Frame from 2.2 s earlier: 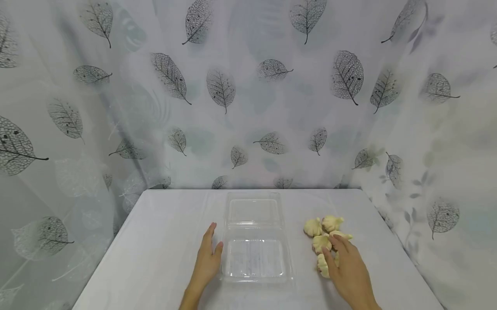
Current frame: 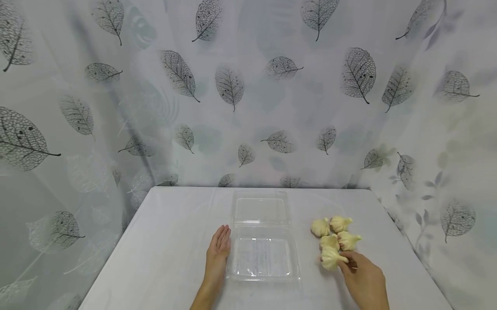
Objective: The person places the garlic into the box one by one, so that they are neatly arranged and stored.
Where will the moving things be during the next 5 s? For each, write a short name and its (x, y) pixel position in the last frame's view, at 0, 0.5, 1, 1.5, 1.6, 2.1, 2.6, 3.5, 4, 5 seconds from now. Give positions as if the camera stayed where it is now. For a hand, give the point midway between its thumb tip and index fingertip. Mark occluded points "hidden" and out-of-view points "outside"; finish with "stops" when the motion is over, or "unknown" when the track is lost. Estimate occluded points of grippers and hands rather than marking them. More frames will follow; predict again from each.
white garlic bulb: (331, 258) (326, 250) (322, 246) (313, 242) (312, 241) (306, 238) (301, 236) (288, 233) (285, 235) (281, 241)
right hand: (341, 259) (338, 251) (334, 246) (325, 243) (324, 242) (318, 239) (312, 237) (299, 234) (295, 235) (290, 237)

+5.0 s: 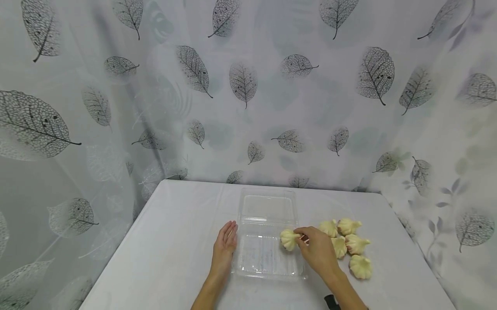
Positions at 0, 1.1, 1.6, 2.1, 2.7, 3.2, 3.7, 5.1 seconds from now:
right hand: (297, 236) (300, 237) (310, 234) (325, 239) (342, 244) (356, 250) (363, 257) (360, 252)

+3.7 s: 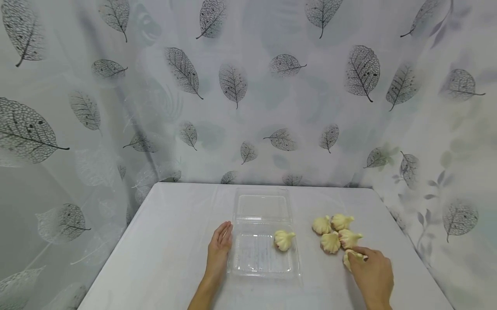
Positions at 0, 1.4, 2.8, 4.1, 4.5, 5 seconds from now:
white garlic bulb: (351, 260) (344, 253) (320, 232) (297, 229) (291, 230) (283, 230)
right hand: (355, 251) (351, 247) (327, 228) (303, 223) (296, 224) (289, 226)

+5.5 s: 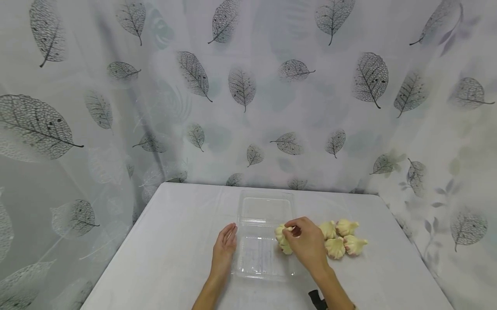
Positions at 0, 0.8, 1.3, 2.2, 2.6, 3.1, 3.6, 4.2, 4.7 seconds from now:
white garlic bulb: (283, 233) (276, 237) (272, 238) (268, 241) stops
right hand: (287, 230) (281, 233) (277, 234) (271, 237) (271, 239) (270, 238) (276, 235) (290, 228) (306, 227)

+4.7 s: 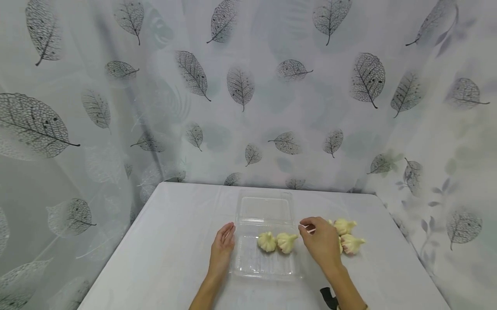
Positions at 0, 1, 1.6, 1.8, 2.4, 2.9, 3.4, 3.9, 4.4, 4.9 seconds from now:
white garlic bulb: (339, 246) (339, 246) (339, 246) (339, 246) (330, 247) (329, 244) (325, 240) (320, 236) (312, 234) (303, 231)
right hand: (303, 226) (332, 231) (337, 235) (339, 238) (339, 241) (338, 236) (335, 231) (331, 229) (323, 225) (313, 223)

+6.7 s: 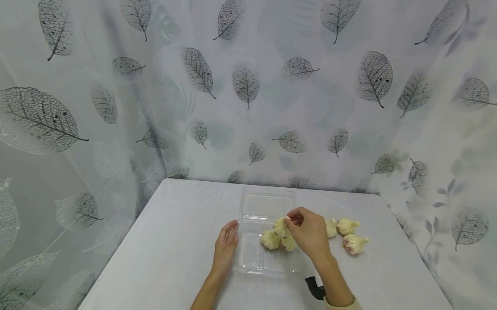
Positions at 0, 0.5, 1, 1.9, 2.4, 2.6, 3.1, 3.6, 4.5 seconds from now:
white garlic bulb: (283, 227) (275, 226) (269, 226) (255, 230) (252, 232) (251, 232) (250, 234) (251, 238) (253, 239)
right hand: (289, 221) (281, 219) (274, 218) (260, 222) (256, 224) (255, 224) (254, 226) (256, 231) (260, 229)

